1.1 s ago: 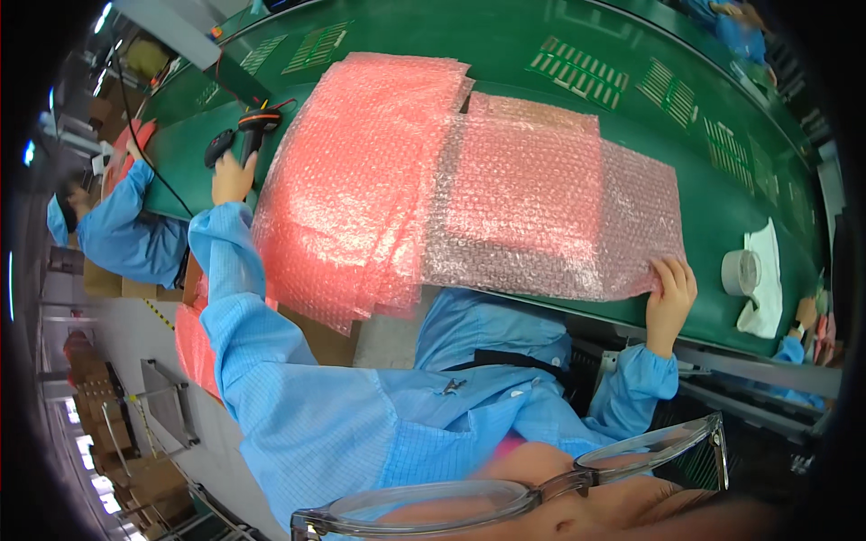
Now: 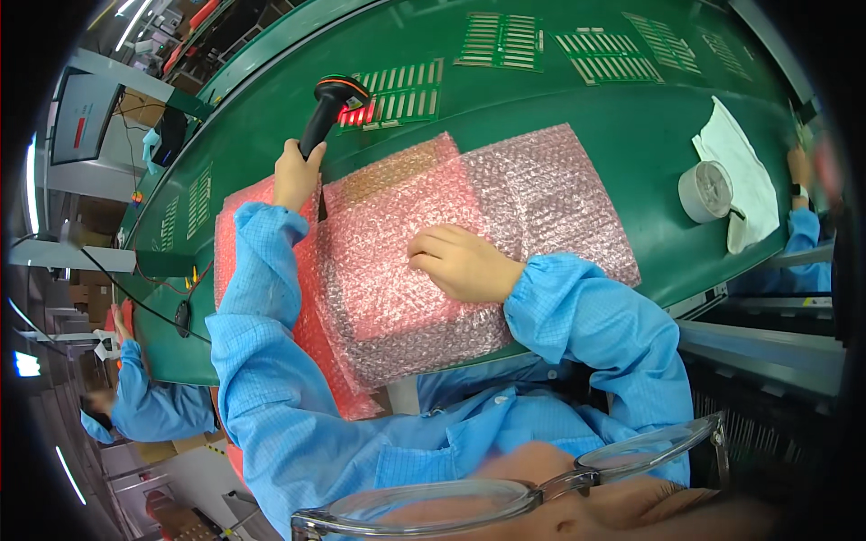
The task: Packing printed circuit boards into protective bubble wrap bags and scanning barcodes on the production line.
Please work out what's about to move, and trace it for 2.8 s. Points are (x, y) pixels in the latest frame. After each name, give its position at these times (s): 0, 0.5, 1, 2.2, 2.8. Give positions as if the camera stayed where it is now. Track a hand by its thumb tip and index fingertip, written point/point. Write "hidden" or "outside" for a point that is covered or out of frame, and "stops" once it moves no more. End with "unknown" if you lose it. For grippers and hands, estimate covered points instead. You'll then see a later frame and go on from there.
black and orange barcode scanner: (329, 107) (393, 43) (450, 45) (625, 32) outside
left hand: (325, 143)/(307, 152) (375, 86)/(352, 83) (441, 76)/(416, 71) (615, 59)/(590, 47) (552, 3)/outside
right hand: (433, 271)/(417, 264) (430, 273)/(416, 264) (430, 275)/(415, 264) (436, 235)/(439, 232) (428, 274)/(412, 264)

